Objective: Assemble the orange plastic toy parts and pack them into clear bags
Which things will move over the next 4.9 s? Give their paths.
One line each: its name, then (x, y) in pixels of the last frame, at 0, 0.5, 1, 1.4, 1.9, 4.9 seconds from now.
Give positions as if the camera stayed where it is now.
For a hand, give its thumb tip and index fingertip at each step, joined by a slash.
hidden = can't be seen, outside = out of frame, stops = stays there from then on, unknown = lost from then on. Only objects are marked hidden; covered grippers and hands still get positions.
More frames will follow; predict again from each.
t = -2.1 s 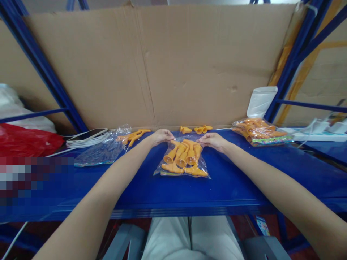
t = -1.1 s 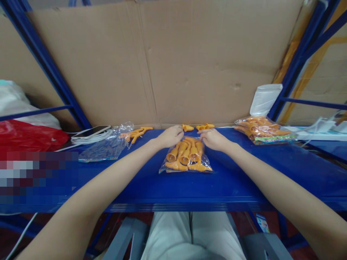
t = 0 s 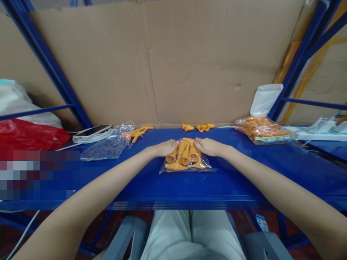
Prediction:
clear bag of orange parts: (187, 156) (186, 156) (186, 155) (186, 155) (187, 154) (265, 122)
left hand: (179, 141)/(177, 141) (174, 142)/(171, 141) (167, 136)/(165, 141) (168, 138)/(169, 141) (172, 139)/(172, 139) (209, 127)/(209, 118)
right hand: (194, 142)/(194, 140) (196, 141)/(196, 140) (203, 132)/(206, 140) (203, 137)/(206, 145) (200, 139)/(203, 138) (262, 101)/(264, 96)

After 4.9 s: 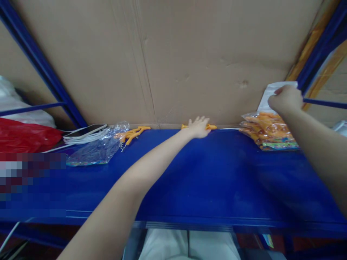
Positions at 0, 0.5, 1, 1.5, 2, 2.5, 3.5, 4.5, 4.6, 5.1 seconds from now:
orange T-handle corkscrew: hidden hidden (133, 133) (151, 135) (165, 141) (170, 140) (182, 140) (174, 136) stops
left hand: (210, 129)/(211, 119) (144, 134)/(141, 133) (140, 138)/(140, 134) (149, 138)/(154, 133) (162, 139)/(162, 136) (169, 138)/(165, 135) (180, 142)/(181, 140) (172, 138)/(170, 137) stops
right hand: (273, 100)/(274, 94) (223, 134)/(217, 131) (219, 138)/(215, 136) (218, 139)/(214, 137) (218, 139)/(213, 138) (217, 140)/(213, 139) (194, 146)/(189, 142) (214, 131)/(209, 124) (214, 131)/(207, 123) (215, 131)/(219, 127)

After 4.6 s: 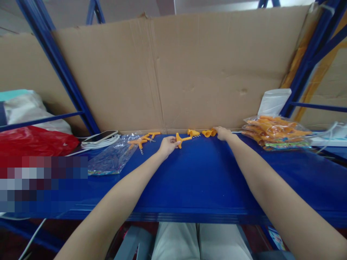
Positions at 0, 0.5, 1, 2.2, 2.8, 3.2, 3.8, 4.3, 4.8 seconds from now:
orange bell-shaped sleeve: (215, 131) (222, 133) hidden (217, 136) (210, 139) (204, 139) stops
right hand: (218, 134)/(212, 128) (220, 134)/(223, 131) (223, 132)/(224, 132) (219, 137)/(217, 133) (212, 140)/(209, 135) (206, 142)/(204, 136) (205, 143)/(202, 136) (203, 141)/(203, 137) (204, 132)/(206, 140)

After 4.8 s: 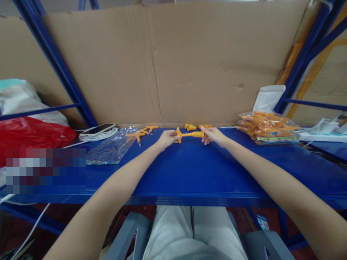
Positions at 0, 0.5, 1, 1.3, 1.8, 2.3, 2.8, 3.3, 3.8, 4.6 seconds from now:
right hand: (199, 126)/(201, 134) (200, 132)/(201, 134) (201, 126)/(202, 137) (199, 132)/(200, 134) (199, 134)/(199, 133) (200, 132)/(200, 133) (200, 128)/(201, 138) (199, 130)/(202, 137) (199, 139)/(196, 128) (198, 134)/(199, 140)

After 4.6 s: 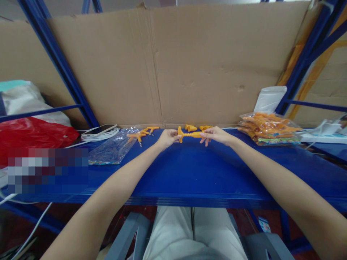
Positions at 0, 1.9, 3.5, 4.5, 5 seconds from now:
orange T-handle corkscrew: (183, 135) (210, 137) stops
orange bell-shaped sleeve: (197, 135) (216, 144) stops
orange T-handle corkscrew: (153, 129) (153, 129) (157, 128) (158, 123) (164, 136)
left hand: (182, 137)/(183, 134) (206, 136)/(206, 135) (164, 130)/(164, 128) (162, 128)/(163, 130) (166, 133)/(167, 132)
right hand: (199, 135)/(200, 140) (215, 136)/(213, 138) (217, 136)/(217, 139) stops

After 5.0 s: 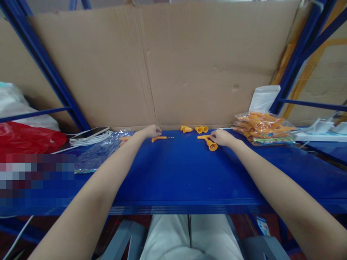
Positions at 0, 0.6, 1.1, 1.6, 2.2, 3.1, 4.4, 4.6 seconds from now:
orange T-handle corkscrew: (158, 138) (168, 140) (172, 142) (174, 143) (175, 144) (175, 140) (180, 136) (179, 136)
orange bell-shaped sleeve: (205, 129) (205, 129) (205, 129) (207, 129) (198, 134) (198, 138) (197, 134) (198, 132)
left hand: (161, 135)/(162, 134) (162, 143)/(162, 137) (172, 139)/(167, 138) (174, 145)/(171, 142) (175, 145)/(171, 147) (174, 140)/(168, 144) (180, 138)/(179, 138) (181, 138)/(179, 137)
right hand: (211, 137)/(212, 141) (211, 135)/(209, 136) (204, 131)/(204, 126) (207, 130)/(209, 127) (199, 136)/(200, 131) (200, 139)/(200, 135) (199, 136)/(198, 131) (200, 136)/(199, 129)

